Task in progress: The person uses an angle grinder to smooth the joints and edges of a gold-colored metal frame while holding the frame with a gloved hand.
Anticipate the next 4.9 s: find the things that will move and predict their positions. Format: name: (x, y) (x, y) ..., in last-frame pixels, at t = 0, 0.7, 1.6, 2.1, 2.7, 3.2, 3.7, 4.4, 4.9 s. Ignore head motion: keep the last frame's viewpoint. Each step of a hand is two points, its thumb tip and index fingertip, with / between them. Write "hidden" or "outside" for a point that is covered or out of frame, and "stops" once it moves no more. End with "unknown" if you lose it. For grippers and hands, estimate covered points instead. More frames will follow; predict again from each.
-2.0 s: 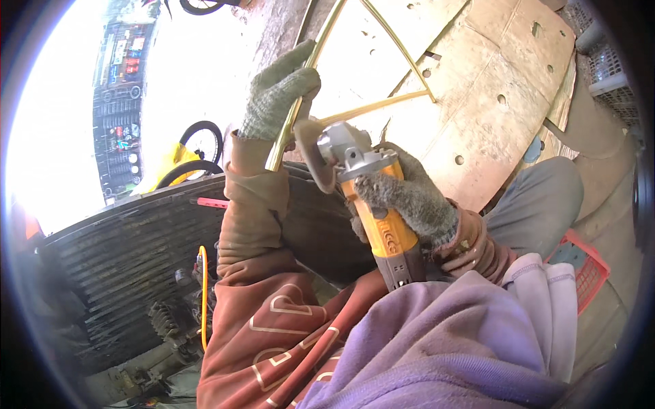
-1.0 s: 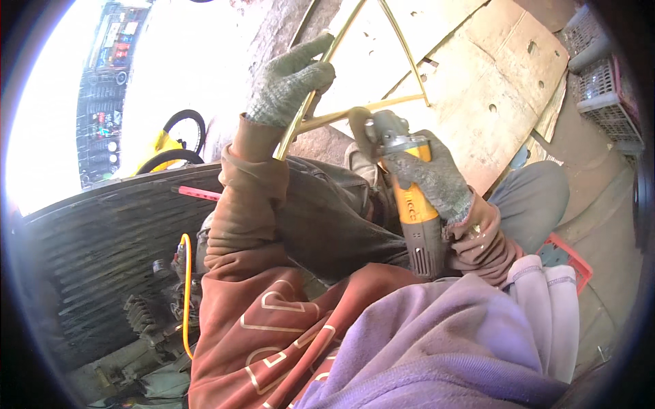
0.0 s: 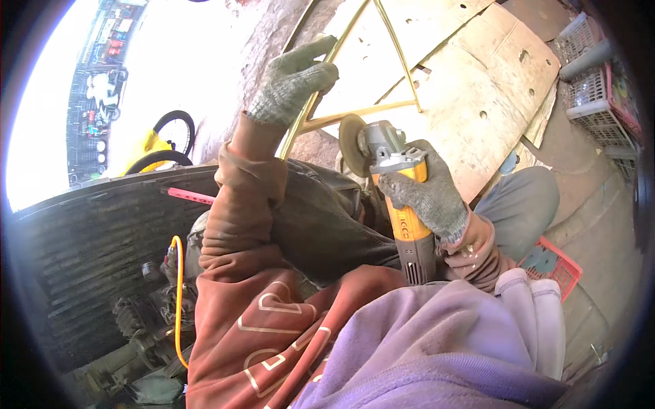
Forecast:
gold metal tube frame: (364, 74) (384, 81) (385, 79) (382, 78) (383, 76) (351, 74) (342, 78) (350, 75) (353, 73)
orange angle grinder: (401, 194) (420, 189) (438, 210) (427, 185) (432, 170) (387, 184) (387, 166) (382, 182) (388, 175)
left hand: (335, 70)/(331, 45) (363, 92)/(369, 54) (368, 94)/(376, 57) (363, 90)/(370, 53) (364, 92)/(371, 55) (313, 75)/(309, 53) (293, 84)/(287, 72) (307, 84)/(301, 61) (309, 86)/(299, 64)
right hand: (379, 182)/(392, 162) (395, 172)/(408, 153) (412, 199)/(425, 170) (400, 171)/(407, 153) (398, 156)/(401, 142) (367, 167)/(371, 151) (374, 145)/(375, 139) (369, 168)/(363, 151) (378, 154)/(372, 142)

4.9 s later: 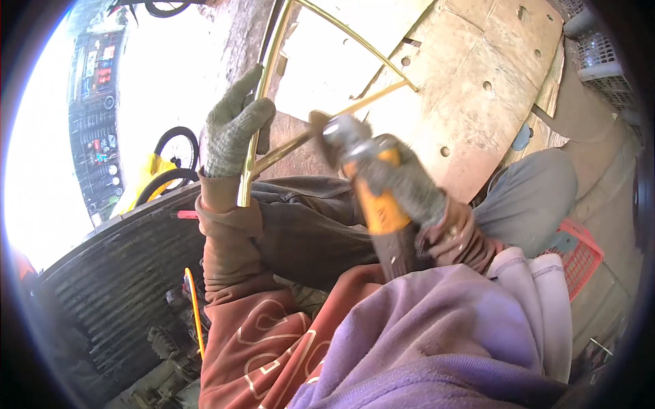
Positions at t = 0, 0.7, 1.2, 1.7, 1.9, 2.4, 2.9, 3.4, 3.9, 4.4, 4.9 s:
gold metal tube frame: (317, 74) (344, 43) (414, 74) (513, 180) (523, 164) (516, 58) (510, 121) (506, 91) (515, 77) (517, 79) (521, 81)
orange angle grinder: (374, 186) (511, 203) (542, 233) (559, 314) (569, 347) (566, 347) (540, 343) (543, 329) (587, 346) (581, 372) (579, 349)
left hand: (268, 104)/(258, 77) outside unknown
right hand: (357, 166)/(353, 149) (551, 177)/(504, 158) (577, 220)/(560, 185) (566, 319)/(602, 265) (550, 348)/(610, 304) (519, 353)/(597, 310) (505, 349)/(564, 311) (494, 344)/(553, 282) unknown

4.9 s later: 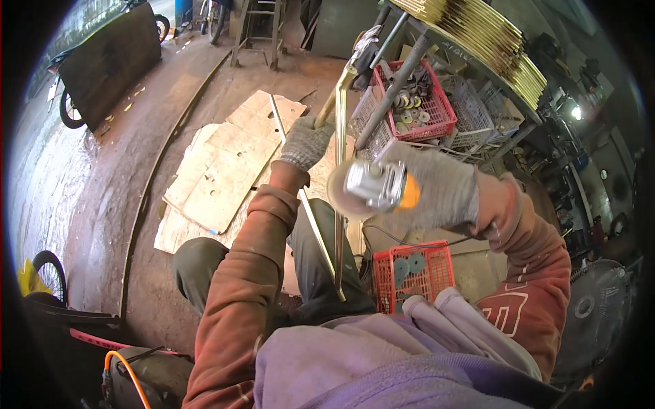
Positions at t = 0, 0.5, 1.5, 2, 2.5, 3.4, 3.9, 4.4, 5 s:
gold metal tube frame: (325, 174) (335, 173) (346, 173) (348, 188) (367, 191) (327, 218) (317, 232) (313, 224) (314, 217)
orange angle grinder: (397, 190) (399, 184) (423, 172) (457, 192) (431, 205) (433, 231) (409, 206) (407, 245) (399, 233)
left hand: (335, 123)/(329, 131) (351, 124)/(341, 130) (367, 122)/(360, 125) (339, 152)/(326, 158) (349, 155)/(334, 159) (318, 187)/(299, 194) (304, 200)/(286, 212) (309, 184)/(285, 185) (303, 191)/(280, 192)
right hand: (391, 216)/(388, 163) (395, 211)/(390, 150) (415, 195)/(418, 148) (440, 226)/(449, 170) (425, 232)/(430, 182) (420, 250)/(428, 218) (401, 228)/(400, 202) (396, 261)/(401, 231) (385, 246)/(394, 219)

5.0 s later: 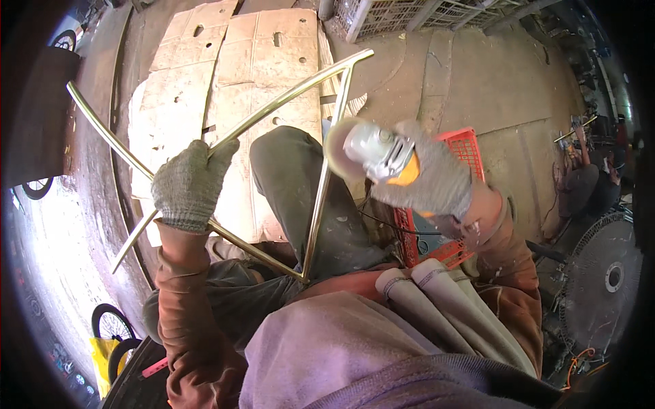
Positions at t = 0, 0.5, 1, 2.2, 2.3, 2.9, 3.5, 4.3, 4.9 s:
orange angle grinder: (401, 166) (400, 145) (407, 128) (404, 119) (400, 122) (386, 175) (396, 170) (377, 135) (365, 167)
right hand: (379, 195)/(390, 139) (379, 172)/(389, 125) (378, 159)/(382, 121) (375, 140)/(373, 117) (372, 154)/(369, 126) (373, 196)/(372, 152) (375, 196)/(378, 155) (354, 164)/(358, 120) (352, 191)/(349, 145)

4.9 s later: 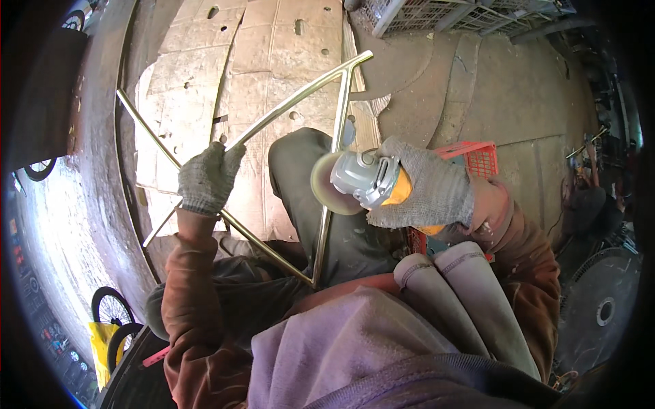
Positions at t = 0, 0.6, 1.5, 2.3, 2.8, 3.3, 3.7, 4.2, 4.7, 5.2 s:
orange angle grinder: (391, 186) (409, 151) (393, 187) (409, 180) (415, 141) (414, 156) (411, 156) (414, 153) (413, 143) (415, 164)
right hand: (375, 212)/(375, 159) (380, 176)/(381, 128) (375, 215)/(371, 164) (386, 198)/(379, 154) (389, 166)/(391, 132) (389, 176)/(393, 136) (386, 173)/(384, 132) (386, 172)/(387, 133) (382, 167)/(380, 130) (388, 171)/(384, 142)

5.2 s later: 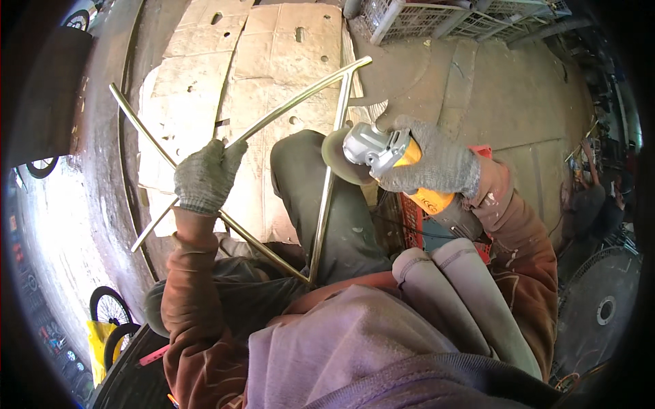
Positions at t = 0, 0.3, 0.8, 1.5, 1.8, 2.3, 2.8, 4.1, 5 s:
gold metal tube frame: (270, 174) (272, 172) (277, 170) (290, 171) (291, 171) (292, 172) (293, 171) (292, 171) (283, 173)
orange angle grinder: (409, 164) (410, 160) (432, 127) (412, 115) (410, 128) (395, 136) (394, 135) (390, 160) (417, 142)
left hand: (242, 146)/(220, 160) (242, 146)/(221, 159) (250, 142)/(236, 154) (265, 139)/(249, 150) unknown
right hand: (382, 170)/(379, 143) (383, 173)/(387, 146) (398, 131)/(404, 109) (393, 142)/(391, 91) (391, 151)/(391, 104) (368, 162)/(376, 122) (366, 157)/(371, 126) (366, 178)/(365, 146) (394, 134)/(395, 126)

